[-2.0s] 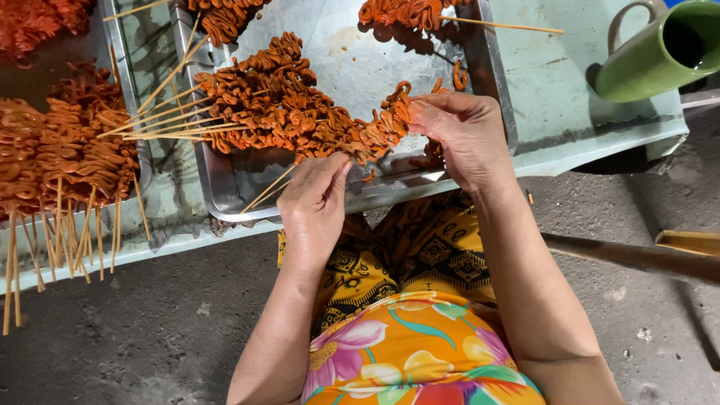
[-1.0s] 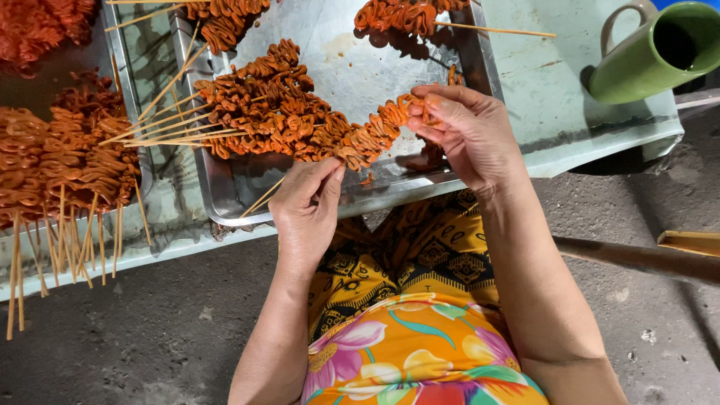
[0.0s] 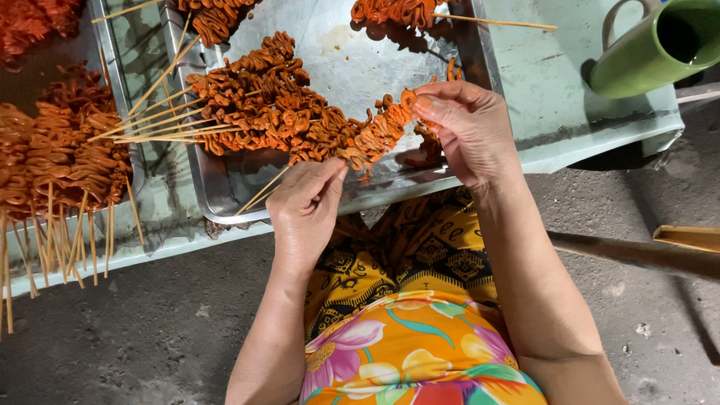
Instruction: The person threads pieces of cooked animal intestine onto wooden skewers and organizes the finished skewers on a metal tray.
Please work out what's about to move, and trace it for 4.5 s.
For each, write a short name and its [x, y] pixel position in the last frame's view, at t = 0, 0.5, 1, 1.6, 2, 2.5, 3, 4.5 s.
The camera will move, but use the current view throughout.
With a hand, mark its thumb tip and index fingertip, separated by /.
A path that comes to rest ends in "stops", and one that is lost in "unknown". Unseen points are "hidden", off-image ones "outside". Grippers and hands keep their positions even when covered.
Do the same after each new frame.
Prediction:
right hand: [426, 103]/[426, 90] [416, 108]/[415, 95] [417, 83]/[417, 83] [429, 91]/[426, 80] [426, 95]/[423, 82] [420, 97]/[422, 84] [414, 101]/[417, 86] [422, 95]/[421, 82]

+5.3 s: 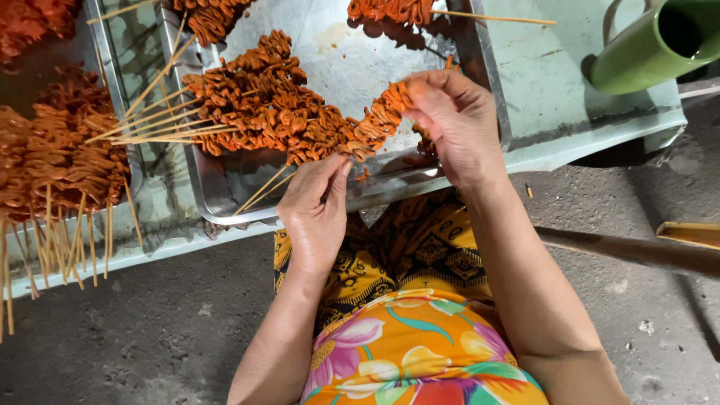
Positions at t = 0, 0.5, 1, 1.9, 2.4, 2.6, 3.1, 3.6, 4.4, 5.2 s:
wooden skewer of orange intestine: [370, 128] [368, 125] [330, 114] [343, 119] stops
left hand: [346, 163]/[340, 157] [344, 163]/[338, 153] [314, 154]/[308, 147] [320, 158]/[312, 148] stops
right hand: [419, 88]/[418, 77] [404, 102]/[409, 77] [394, 105]/[379, 91] [428, 84]/[428, 70] [430, 120]/[436, 113] [411, 116]/[419, 110] [437, 96]/[429, 87] [408, 112]/[413, 104] [445, 68]/[448, 60] [454, 94]/[464, 84]

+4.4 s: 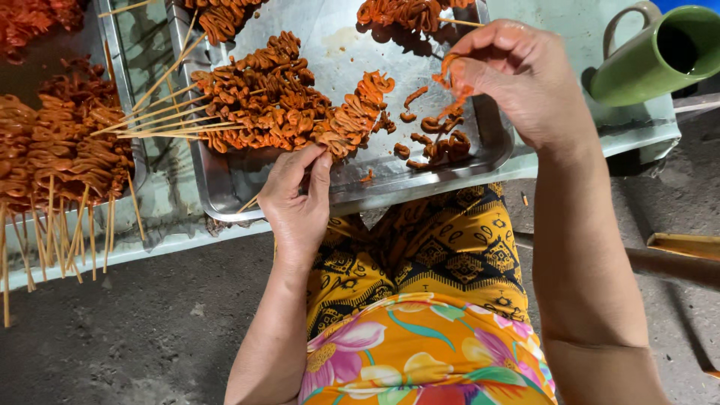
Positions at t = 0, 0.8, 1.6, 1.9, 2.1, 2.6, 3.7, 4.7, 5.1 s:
wooden skewer of orange intestine: [352, 119] [355, 121] [368, 132] stops
curled piece of orange intestine: [452, 81] [456, 81] [420, 81] [415, 81] [413, 81] [404, 85] hidden hidden hidden
left hand: [325, 155]/[318, 146] [330, 154]/[322, 146] [334, 160]/[330, 153] [336, 160]/[331, 153] [335, 159]/[331, 152] [334, 159]/[330, 152] [340, 162]/[334, 155] [336, 160]/[331, 153] [340, 164]/[336, 157]
right hand: [457, 69]/[460, 60] [461, 95]/[471, 86] [437, 83]/[440, 73] [430, 88]/[433, 75] [429, 90]/[433, 76] [424, 92]/[427, 78] [436, 84]/[428, 73] [418, 98]/[421, 83] [409, 105]/[413, 87]

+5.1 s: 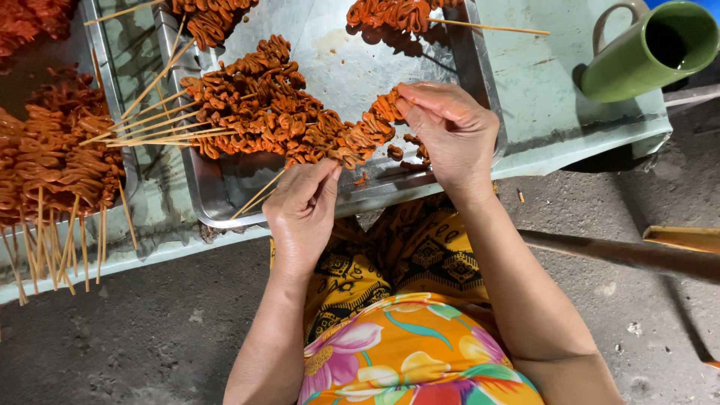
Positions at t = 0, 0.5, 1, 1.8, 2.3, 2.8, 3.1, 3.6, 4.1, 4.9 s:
wooden skewer of orange intestine: [363, 136] [366, 134] [366, 137] [367, 128] [366, 123] [364, 120] [344, 121] outside outside outside
left hand: [337, 169]/[332, 161] [334, 167]/[328, 161] [338, 169]/[333, 160] [332, 167]/[326, 157] [328, 165]/[323, 158] [327, 167]/[323, 157] [314, 168]/[309, 157] [108, 201]/[108, 201] outside outside
right hand: [403, 109]/[407, 92] [414, 106]/[419, 77] [412, 107]/[411, 96] [396, 111]/[402, 83] [357, 147]/[357, 104] [356, 147]/[354, 101] [383, 114]/[399, 72] [387, 126]/[386, 105] [383, 125]/[380, 108] [396, 118]/[393, 105]

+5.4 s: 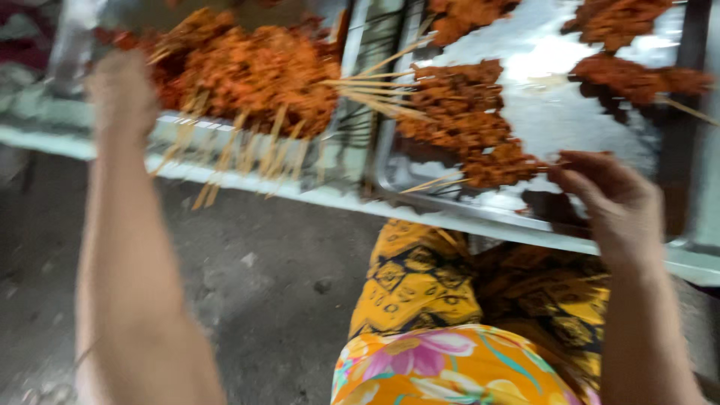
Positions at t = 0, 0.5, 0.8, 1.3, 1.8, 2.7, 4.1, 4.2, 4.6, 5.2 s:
wooden skewer of orange intestine: [495, 169] [495, 169] [495, 169] [490, 172] [551, 145] [581, 143] [595, 158] [596, 158] [589, 153] [575, 164]
left hand: [131, 80]/[134, 85] [280, 136]/[297, 107] [479, 176]/[478, 167] [447, 188]/[441, 183] [493, 167]/[497, 161] [521, 166]/[522, 158] [526, 179]/[530, 172] [528, 181]/[531, 172] [520, 181]/[519, 172] [520, 183]/[523, 175]
right hand: [565, 174]/[565, 156] [535, 186]/[535, 172] [576, 172]/[575, 155] [594, 167]/[597, 149] [612, 162]/[607, 143] [523, 183]/[532, 157] [542, 175]/[557, 142] [545, 174]/[561, 141] [563, 171]/[574, 139] [558, 169]/[563, 151]

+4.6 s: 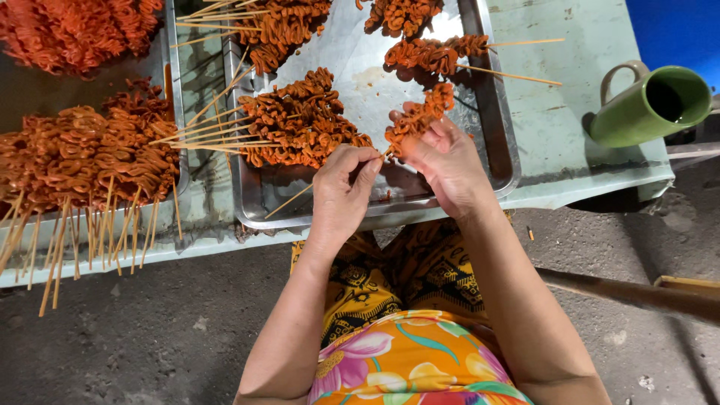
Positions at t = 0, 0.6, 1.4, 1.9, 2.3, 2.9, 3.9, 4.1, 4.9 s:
wooden skewer of orange intestine: [414, 121] [410, 134] [409, 138] [404, 143] [403, 143] [373, 132] stops
left hand: [378, 163]/[374, 155] [381, 164]/[380, 156] [384, 167]/[380, 160] [382, 167]/[378, 159] [381, 164]/[378, 156] [354, 158]/[349, 152] stops
right hand: [408, 142]/[409, 111] [406, 142]/[407, 123] [417, 133]/[415, 113] [441, 116]/[430, 112] [428, 120]/[426, 109] [475, 127]/[475, 111] [442, 127]/[444, 121] [439, 124]/[432, 123] [450, 154]/[457, 140]

